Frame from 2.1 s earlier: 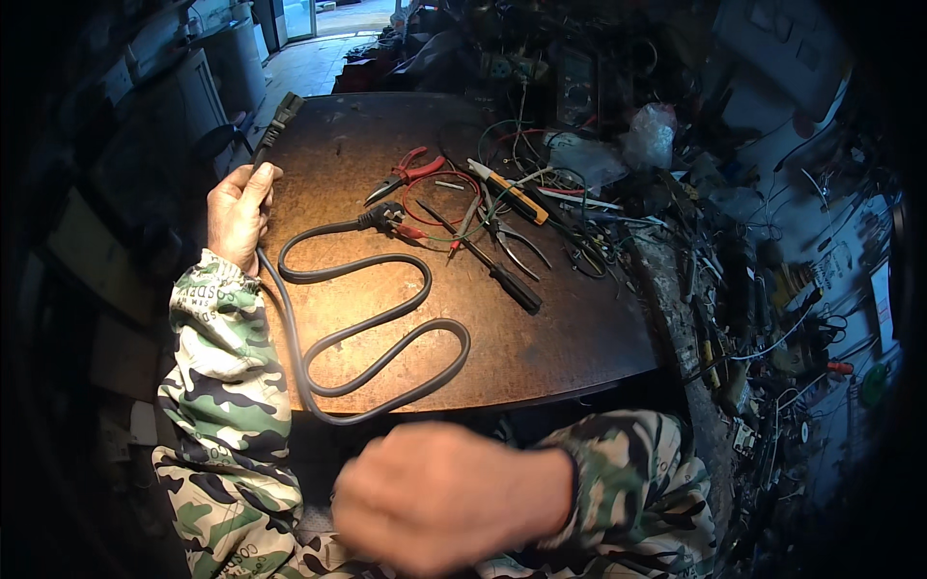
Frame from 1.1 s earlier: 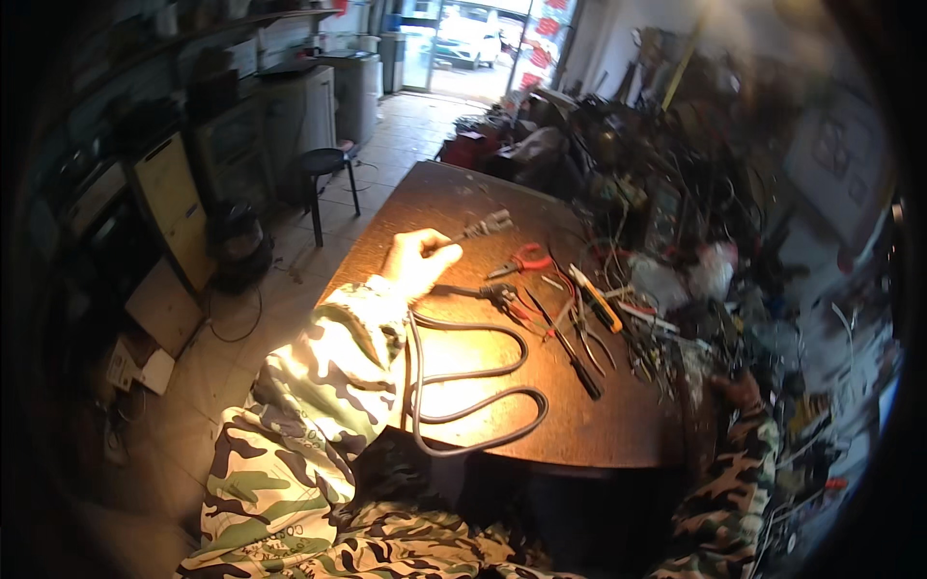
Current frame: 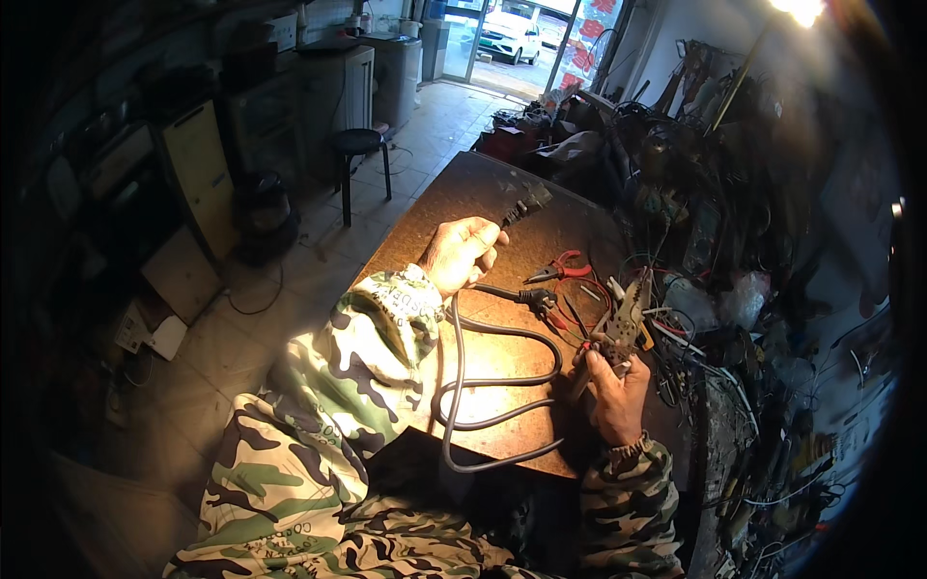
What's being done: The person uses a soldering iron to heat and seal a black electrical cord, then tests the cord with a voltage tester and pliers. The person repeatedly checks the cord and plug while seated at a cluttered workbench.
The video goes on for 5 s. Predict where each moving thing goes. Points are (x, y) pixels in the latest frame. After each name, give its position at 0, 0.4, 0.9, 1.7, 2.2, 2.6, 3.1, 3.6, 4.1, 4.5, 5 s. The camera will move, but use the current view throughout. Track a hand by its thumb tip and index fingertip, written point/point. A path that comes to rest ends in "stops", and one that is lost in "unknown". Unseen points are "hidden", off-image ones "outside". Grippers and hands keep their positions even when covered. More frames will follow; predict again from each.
metal wire stripper pliers: (618, 333) (597, 315) (587, 354) (565, 295) (551, 302) (552, 307) (558, 308) (554, 309) (547, 321) (547, 324) (548, 310)
left hand: (494, 225)/(501, 242) (497, 227)/(509, 236) (498, 226)/(505, 228) (506, 235)/(510, 241) (523, 277)/(531, 271) (529, 288)/(539, 282) (531, 291)/(543, 287) (524, 296)/(537, 285) (521, 306)/(531, 308) (522, 306)/(526, 310) (519, 301)/(535, 294)
right hand: (587, 359)/(587, 342) (620, 357)/(610, 347) (589, 381)/(595, 343) (570, 330)/(584, 276) (552, 335)/(576, 283) (554, 339)/(576, 283) (561, 339)/(577, 296) (560, 342)/(587, 282) (553, 351)/(567, 297) (554, 346)/(563, 308) (552, 336)/(565, 318)

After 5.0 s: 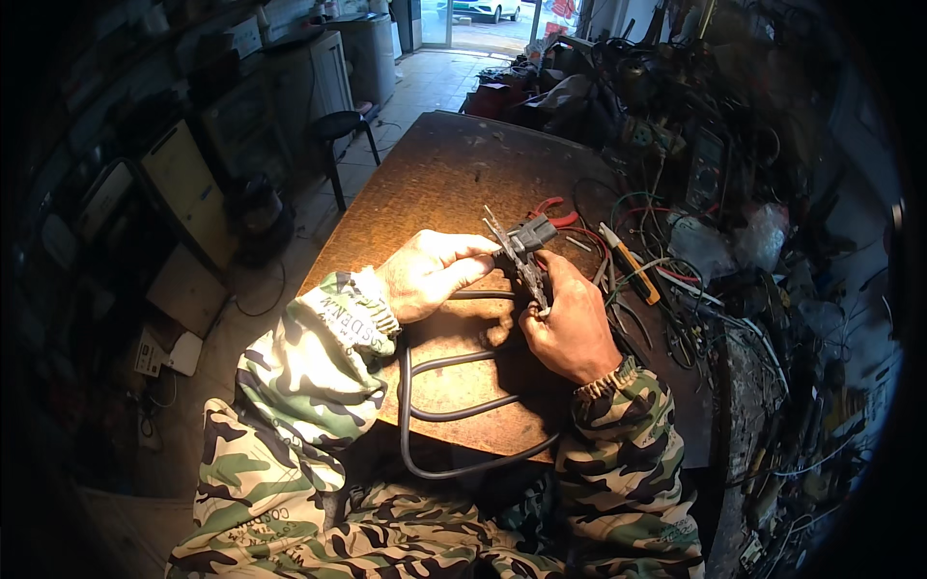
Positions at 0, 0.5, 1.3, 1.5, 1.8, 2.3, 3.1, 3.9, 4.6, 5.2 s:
metal wire stripper pliers: (529, 275) (527, 277) (577, 256) (570, 254) (568, 254) (576, 245) (542, 263) (541, 272) (548, 265) (547, 263)
left hand: (484, 269)/(506, 260) (473, 266)/(489, 258) (476, 264)/(494, 249) (476, 258)/(490, 244) (472, 245)/(488, 234) (457, 221)/(469, 230) (475, 235)/(485, 235) (471, 233)/(488, 223) (487, 241)/(500, 242) (496, 248)/(508, 242)
right hand: (536, 305)/(550, 282) (538, 297)/(553, 289) (556, 280)/(570, 264) (554, 281)/(568, 265) (553, 282)/(568, 264) (560, 279)/(587, 246) (565, 287)/(592, 251) (540, 310)/(542, 297) (550, 297)/(588, 240) (549, 296)/(593, 238)

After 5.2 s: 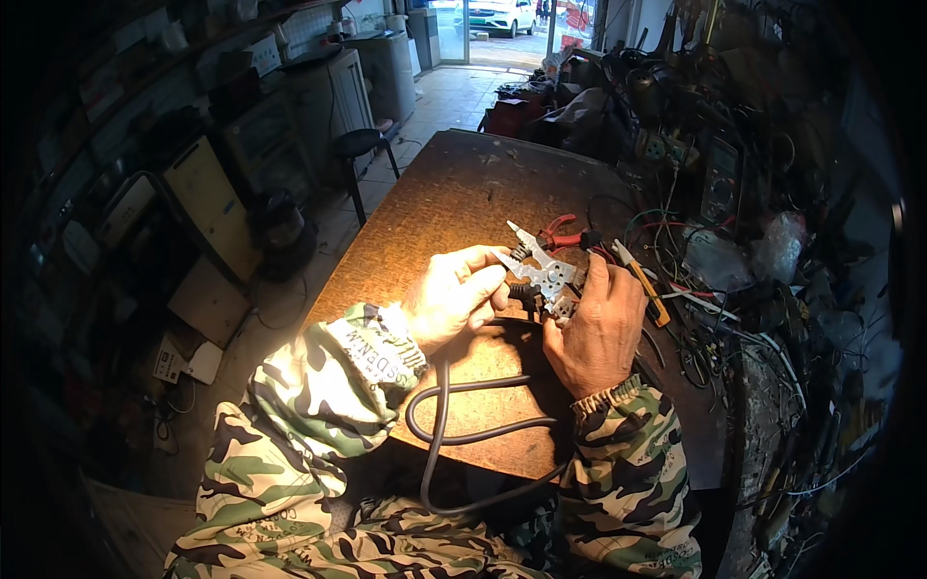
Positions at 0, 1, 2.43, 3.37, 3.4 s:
black power cord: (471, 385) (473, 387) (465, 387) (464, 352) (469, 347)
left hand: (501, 267)/(514, 261) (506, 260)/(506, 266) (485, 251)/(497, 246) (456, 243)/(457, 233) (459, 244)/(459, 230)
right hand: (556, 314)/(599, 255) (548, 319)/(593, 243) (573, 314)/(609, 237) (555, 311)/(603, 281) (566, 313)/(613, 286)

